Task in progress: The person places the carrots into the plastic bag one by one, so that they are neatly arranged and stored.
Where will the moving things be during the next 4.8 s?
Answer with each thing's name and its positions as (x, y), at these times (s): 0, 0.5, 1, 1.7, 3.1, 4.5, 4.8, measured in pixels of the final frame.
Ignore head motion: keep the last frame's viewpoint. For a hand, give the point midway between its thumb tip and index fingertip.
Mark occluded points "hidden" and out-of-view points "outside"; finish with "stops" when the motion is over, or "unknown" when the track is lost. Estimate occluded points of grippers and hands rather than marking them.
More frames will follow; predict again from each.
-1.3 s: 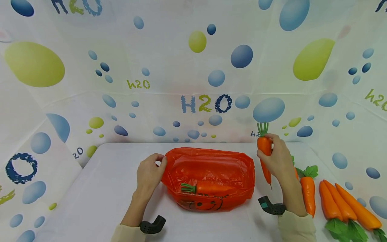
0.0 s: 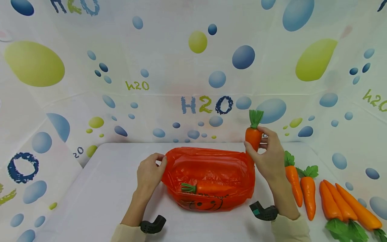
orange carrot with thin green stalks: (253, 142) (249, 140) (237, 146) (222, 158) (209, 169) (207, 178) (207, 178)
right hand: (248, 136) (245, 135) (230, 142) (214, 154) (202, 168) (202, 177) (202, 178)

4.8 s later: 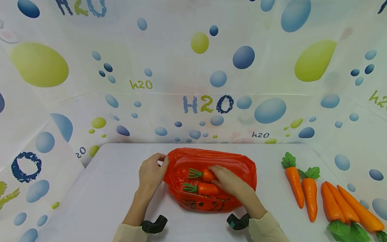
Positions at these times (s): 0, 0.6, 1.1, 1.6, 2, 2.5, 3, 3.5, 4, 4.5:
right hand: (205, 176) (206, 176) (207, 175) (208, 170) (208, 167) (209, 162) (214, 157) (222, 154) (228, 151) (234, 149)

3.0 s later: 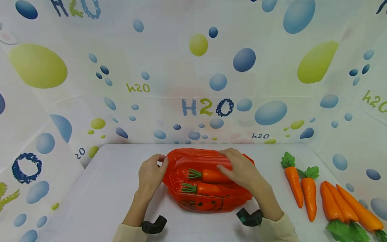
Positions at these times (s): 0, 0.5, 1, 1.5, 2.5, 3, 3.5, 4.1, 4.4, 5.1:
right hand: (213, 160) (221, 157) (228, 154) (233, 152) (236, 151) (237, 151) (239, 151) (238, 151) (239, 152) (252, 150)

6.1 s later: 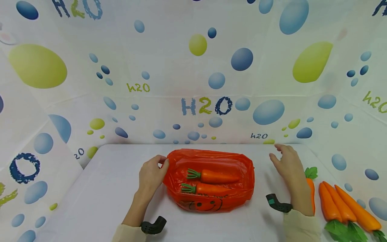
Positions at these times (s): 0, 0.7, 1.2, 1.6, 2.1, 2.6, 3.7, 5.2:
orange carrot with broad green leaves: (292, 182) (292, 182) (292, 182) (292, 182) (292, 182) (293, 183) (287, 181) (281, 173)
right hand: (268, 150) (277, 155) (282, 158) (284, 162) (284, 165) (281, 167) (280, 171) (275, 162)

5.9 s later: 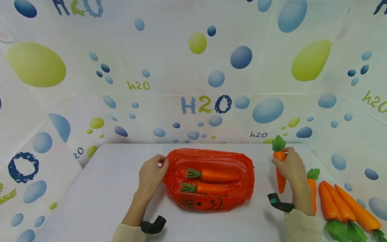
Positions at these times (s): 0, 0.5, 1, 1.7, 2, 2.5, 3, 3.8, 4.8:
orange carrot with broad green leaves: (280, 167) (279, 164) (277, 158) (272, 153) (270, 151) (265, 149) (259, 146) (252, 140) (238, 144)
right hand: (275, 156) (274, 152) (272, 146) (269, 141) (268, 139) (263, 137) (256, 136) (247, 135) (232, 140)

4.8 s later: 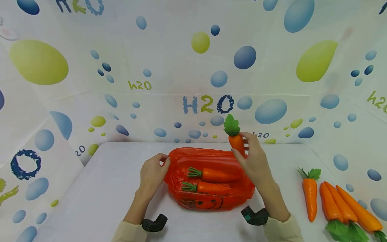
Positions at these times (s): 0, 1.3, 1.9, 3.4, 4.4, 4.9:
orange carrot with broad green leaves: (238, 147) (216, 158) (210, 162) (212, 164) (208, 167) (209, 167)
right hand: (232, 142) (208, 157) (204, 163) (208, 167) stops

